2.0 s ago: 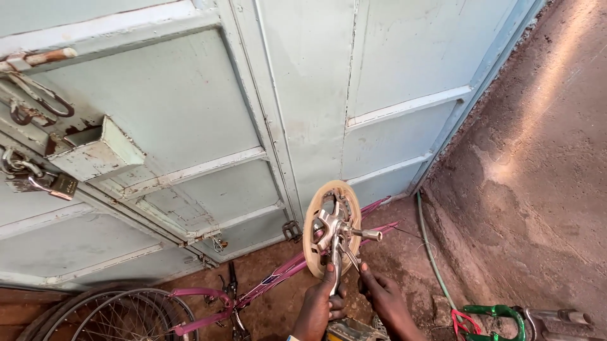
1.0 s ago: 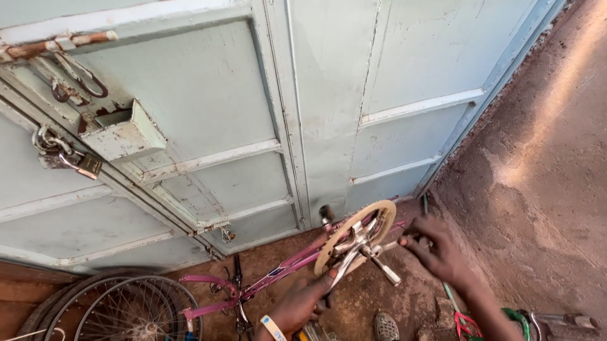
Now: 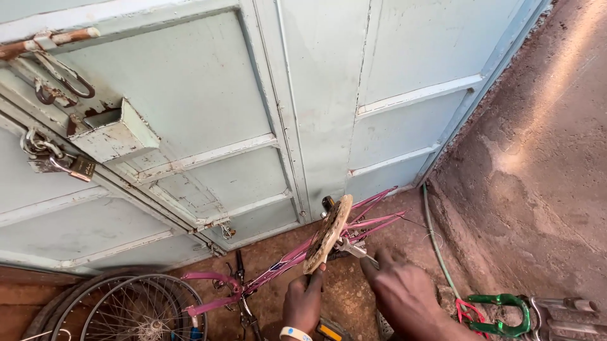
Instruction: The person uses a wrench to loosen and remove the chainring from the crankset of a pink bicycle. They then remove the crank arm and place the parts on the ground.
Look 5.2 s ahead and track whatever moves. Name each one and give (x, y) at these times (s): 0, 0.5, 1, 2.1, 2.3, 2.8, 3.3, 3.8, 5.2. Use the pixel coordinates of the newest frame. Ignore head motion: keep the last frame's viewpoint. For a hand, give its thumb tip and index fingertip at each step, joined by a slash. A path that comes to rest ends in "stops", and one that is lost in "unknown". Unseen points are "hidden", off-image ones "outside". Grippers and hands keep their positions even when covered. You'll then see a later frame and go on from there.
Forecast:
chainring with crank arm: (328, 234) (306, 227) (320, 234) (336, 248) (325, 242) (323, 232) (329, 255) (328, 259) (328, 267)
silver combination wrench: (365, 257) (336, 254) (368, 208) (366, 253) (380, 248) (355, 259) (379, 231) (354, 267) (355, 313)
metal crank puller tool: (351, 248) (334, 228) (352, 247) (352, 251) (355, 254) (357, 240) (356, 277) (347, 263) (347, 288)
left hand: (321, 264)/(318, 296) (306, 264)/(315, 281) (307, 272)/(315, 299) (321, 282)/(320, 310) (316, 279)/(325, 307) (318, 270)/(331, 296) (311, 290)/(309, 320) (313, 293)/(308, 322) (308, 302)/(303, 328)
right hand: (383, 272)/(370, 264) (347, 271)/(339, 266) (377, 222)/(369, 218) (352, 258)/(345, 260) (386, 244)/(363, 256) (357, 258)/(348, 264) (361, 257)/(363, 250) (341, 265)/(337, 276) (340, 273)/(334, 285)

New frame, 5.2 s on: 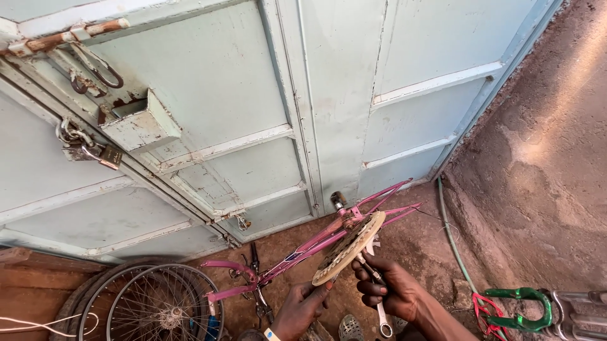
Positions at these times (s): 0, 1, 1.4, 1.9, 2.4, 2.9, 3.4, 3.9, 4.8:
chainring with crank arm: (349, 248) (365, 256) (360, 240) (354, 243) (343, 250) (331, 249) (317, 299) (347, 338) outside
silver combination wrench: (377, 292) (401, 287) (396, 247) (393, 262) (385, 268) (384, 282) (392, 319) (404, 339) outside
metal crank puller tool: (369, 268) (385, 287) (383, 273) (380, 255) (361, 259) (375, 253) (381, 281) hidden hidden
left hand: (331, 281)/(326, 306) (336, 287)/(341, 285) (338, 279)/(335, 293) (336, 284)/(340, 291) (332, 285)/(336, 308) (323, 283)/(330, 309) (317, 337)/(303, 330) outside outside
right hand: (362, 253)/(356, 265) (385, 271)/(374, 256) (374, 255)/(369, 251) (365, 261)/(365, 246) (363, 265)/(357, 251) (373, 253)/(364, 264) (375, 281)/(372, 301) (386, 310)/(383, 318) outside

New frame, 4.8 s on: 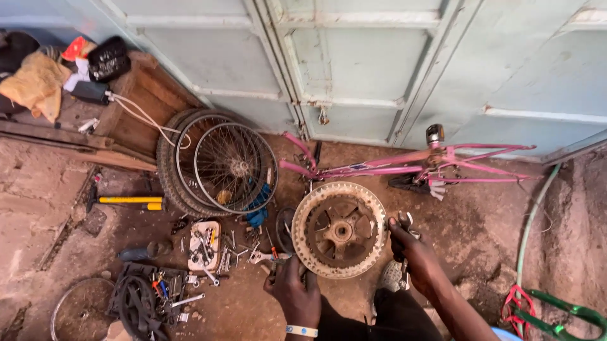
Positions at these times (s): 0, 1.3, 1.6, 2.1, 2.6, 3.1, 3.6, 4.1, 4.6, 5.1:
chainring with crank arm: (340, 230) (256, 258) (255, 252) (270, 244) (271, 243) (271, 243) (271, 243) (271, 243) (271, 243) hidden
silver combination wrench: (405, 254) (293, 277) (285, 271) (290, 280) (284, 271) (305, 237) (341, 252) (417, 231) (449, 194) (450, 161)
metal crank puller tool: hidden hidden hidden hidden hidden (311, 242) (347, 247) (423, 228) (455, 193) (452, 165)
left hand: (314, 271)/(308, 259) (252, 280)/(251, 277) (252, 276)/(249, 268) (266, 268)/(266, 261) (275, 261)/(280, 263) (306, 244)/(306, 242) (341, 251)/(344, 244) (377, 238)/(381, 232) (385, 173)/(385, 174) (371, 155)/(373, 158)
right hand: (390, 226)/(390, 236) (292, 266)/(292, 269) (284, 263)/(284, 265) (288, 271)/(289, 274) (287, 261)/(284, 264) (309, 236)/(308, 235) (342, 243)/(336, 243) (410, 222)/(412, 227) (445, 184)/(441, 183) (442, 158)/(442, 157)

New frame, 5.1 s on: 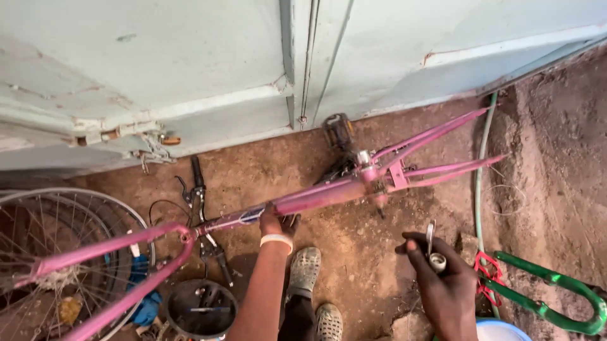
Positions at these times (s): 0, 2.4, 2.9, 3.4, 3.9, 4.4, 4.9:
silver combination wrench: (429, 248) hidden hidden outside outside outside outside
metal crank puller tool: (437, 261) hidden hidden outside outside outside (485, 340)
pink bicycle frame: (318, 197) (420, 338) (453, 310) (427, 260) (441, 277) (434, 279) (375, 231)
left hand: (271, 203)/(277, 204) (437, 309)/(426, 308) (502, 263)/(477, 255) (469, 203)/(451, 194) (438, 281)/(423, 266) outside (317, 292)/(307, 292)

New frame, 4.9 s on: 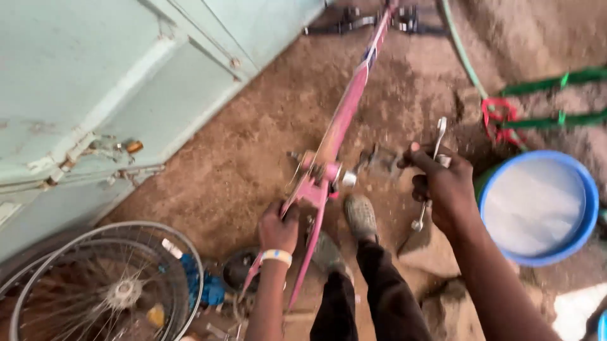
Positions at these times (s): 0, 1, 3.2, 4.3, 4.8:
silver combination wrench: (430, 174) (350, 152) outside outside (465, 140)
metal crank puller tool: (443, 161) hidden outside outside (481, 75)
pink bicycle frame: (338, 128) (334, 160) (293, 108) (288, 123) (301, 100)
right hand: (411, 145)/(408, 156) (340, 108)/(341, 116) outside outside (461, 114)/(470, 105)

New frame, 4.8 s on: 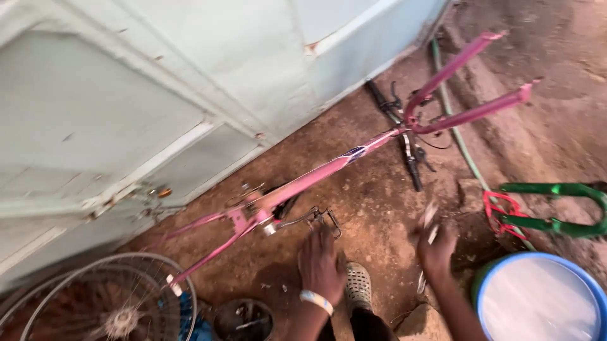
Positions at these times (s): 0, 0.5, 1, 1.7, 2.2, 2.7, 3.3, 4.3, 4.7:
silver combination wrench: (427, 246) (356, 295) (317, 298) outside (271, 319) (274, 288) (290, 285) (284, 283) (277, 270)
metal crank puller tool: (438, 196) (360, 275) (319, 279) outside (311, 301) (299, 279) (327, 277) (307, 284) (297, 280)
pink bicycle frame: (299, 186) (299, 186) (301, 194) (294, 199) stops
left hand: (341, 252)/(330, 226) (219, 288)/(191, 282) (219, 274)/(217, 264) outside (271, 315)/(280, 313) (284, 288)/(285, 286) (289, 281)/(298, 279) (296, 275)/(294, 269) (280, 266)/(280, 255)
right hand: (424, 223)/(434, 216) (352, 284)/(347, 279) (306, 276)/(307, 276) outside (300, 299)/(305, 300) (298, 286)/(297, 283) (324, 279)/(328, 274) (300, 284)/(302, 278) (294, 279)/(294, 279)

